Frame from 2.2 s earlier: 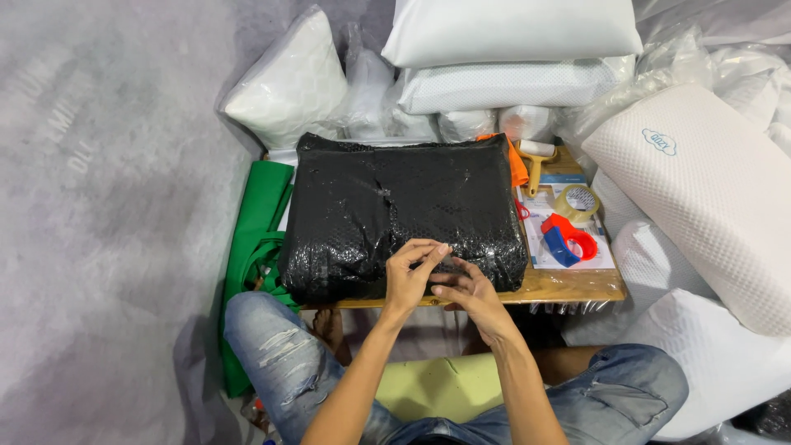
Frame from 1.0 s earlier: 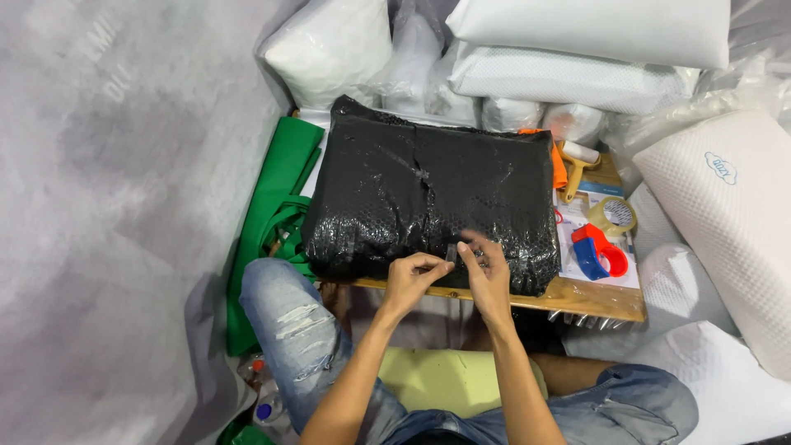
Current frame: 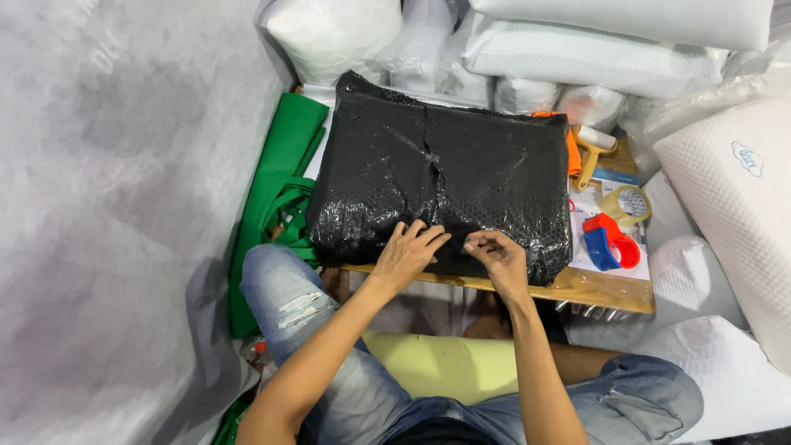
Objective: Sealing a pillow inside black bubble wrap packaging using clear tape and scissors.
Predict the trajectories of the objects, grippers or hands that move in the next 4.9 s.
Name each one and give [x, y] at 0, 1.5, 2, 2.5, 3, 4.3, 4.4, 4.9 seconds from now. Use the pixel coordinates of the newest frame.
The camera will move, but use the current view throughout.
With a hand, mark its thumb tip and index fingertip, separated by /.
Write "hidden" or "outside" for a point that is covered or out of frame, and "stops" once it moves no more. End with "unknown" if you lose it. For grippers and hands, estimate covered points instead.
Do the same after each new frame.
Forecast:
piece of clear tape: [467, 248] [444, 238] [443, 238] [444, 238] [443, 236] hidden hidden hidden
left hand: [433, 257]/[446, 236] [438, 239]/[437, 240] [437, 240]/[437, 241] [437, 239]/[436, 241] [437, 239]/[435, 241] [440, 241]/[438, 241] [443, 242]/[442, 240] [348, 166]/[309, 165]
right hand: [461, 246]/[469, 235] [446, 246]/[450, 233] [444, 246]/[447, 233] [448, 246]/[452, 231] [448, 239]/[452, 229] [462, 222]/[471, 220] [464, 225]/[474, 224] [560, 212]/[582, 223]

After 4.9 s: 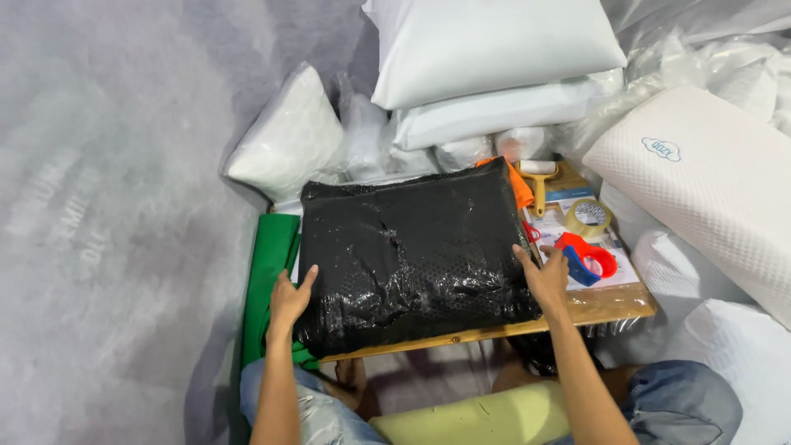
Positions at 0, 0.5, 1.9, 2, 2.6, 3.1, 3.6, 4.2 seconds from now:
pillow in black bubble wrap: [414, 260] [417, 257] [409, 289] [410, 290] [415, 269] [399, 250] [410, 258] [419, 260]
left hand: [315, 265]/[286, 273] [327, 255]/[304, 267] [347, 233]/[332, 248] [353, 236]/[344, 243] [324, 255]/[320, 265] [376, 316]/[377, 328] [432, 327]/[428, 313] [331, 304]/[303, 303]
right hand: [513, 248]/[541, 251] [483, 241]/[509, 221] [444, 303]/[448, 302] [433, 304]/[440, 305] [455, 299]/[496, 262] [439, 195]/[441, 147] [420, 219]/[408, 195] [493, 253]/[532, 242]

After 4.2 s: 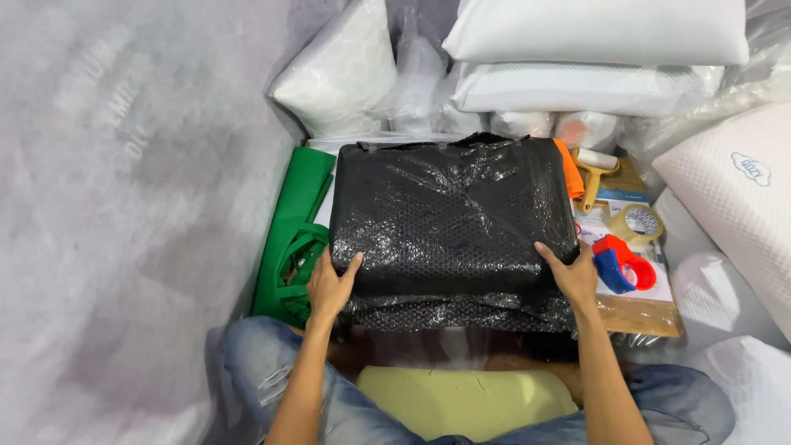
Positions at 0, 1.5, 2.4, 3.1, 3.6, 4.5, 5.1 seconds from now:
pillow in black bubble wrap: [452, 230] [452, 240] [457, 239] [465, 237] stops
left hand: [360, 255]/[330, 247] [328, 303]/[310, 278] [334, 300]/[324, 279] [337, 302]/[339, 289] [366, 295]/[355, 283] [346, 280]/[346, 281] [344, 277]/[341, 277]
right hand: [537, 241]/[579, 239] [377, 290]/[376, 283] [364, 268]/[364, 240] [363, 267]/[366, 240] [364, 265]/[369, 239] [366, 263]/[369, 240] [358, 266]/[368, 240]

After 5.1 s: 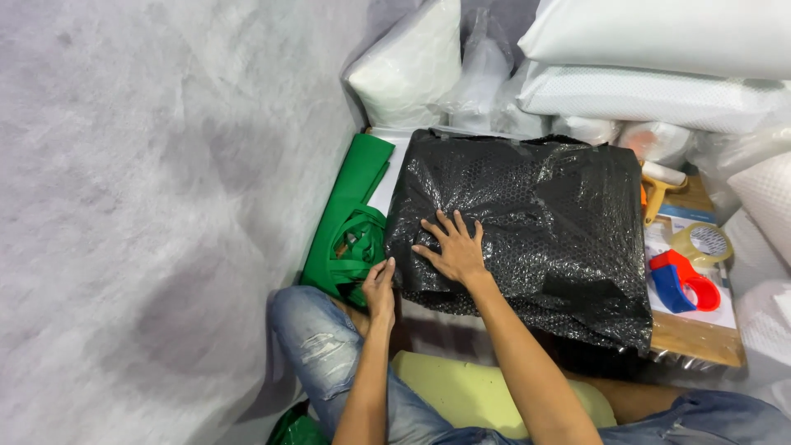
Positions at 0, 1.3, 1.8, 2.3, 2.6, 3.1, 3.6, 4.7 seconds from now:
left hand: [393, 258]/[389, 258] [400, 281]/[398, 287] [401, 261]/[400, 269] [401, 259]/[393, 263] [403, 263]/[393, 264] [405, 286]/[403, 268] [397, 268]/[401, 265] [398, 271]/[399, 268]
right hand: [412, 246]/[422, 224] [398, 270]/[421, 226] [406, 267]/[421, 225] [405, 265]/[420, 224] [411, 272]/[420, 226] [411, 269]/[420, 224] [412, 268]/[418, 224] [474, 278]/[466, 253]

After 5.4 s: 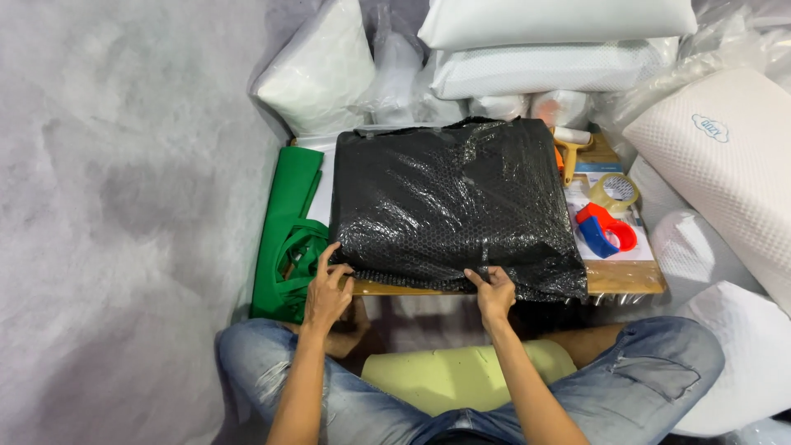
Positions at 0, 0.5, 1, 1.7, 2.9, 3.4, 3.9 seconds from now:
left hand: [350, 277]/[350, 275] [352, 273]/[352, 273] [350, 273]/[350, 273] [349, 273]/[349, 271] [349, 268]/[348, 268] [349, 256]/[347, 258] [356, 256]/[353, 258]
right hand: [467, 273]/[478, 276] [468, 275]/[479, 271] [402, 282]/[399, 272] [375, 272]/[370, 267] [429, 267]/[430, 271] [422, 254]/[427, 253] [424, 255]/[428, 253]

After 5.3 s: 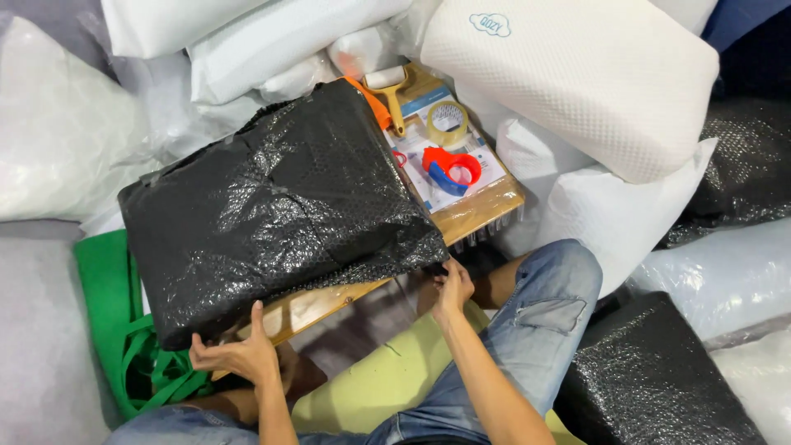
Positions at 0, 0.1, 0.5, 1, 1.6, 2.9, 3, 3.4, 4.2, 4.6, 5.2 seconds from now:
pillow in black bubble wrap: [282, 213] [281, 209] [282, 209] [261, 219] [245, 246] [241, 251] [243, 250] [239, 252] [224, 260] [230, 253] [240, 236]
piece of clear tape: [447, 260] [447, 259] [451, 256] [410, 251] [187, 323] hidden hidden hidden [185, 326] [194, 317] [191, 325]
left hand: [256, 303]/[199, 334] [257, 302]/[201, 333] [257, 302]/[199, 333] [255, 308]/[183, 341] [244, 310]/[175, 345] [230, 321]/[180, 341] [233, 320]/[181, 340] [232, 320]/[179, 341] [231, 316]/[164, 350] [236, 317]/[164, 349] [242, 308]/[173, 341]
right hand: [448, 264]/[448, 260] [450, 262]/[449, 257] [451, 256]/[450, 259] [406, 250]/[414, 249] [205, 325]/[200, 321] [212, 316]/[187, 308] [214, 316]/[190, 307] [203, 314]/[192, 310] [181, 318]/[173, 304] [188, 311]/[187, 293] [197, 327]/[187, 296]

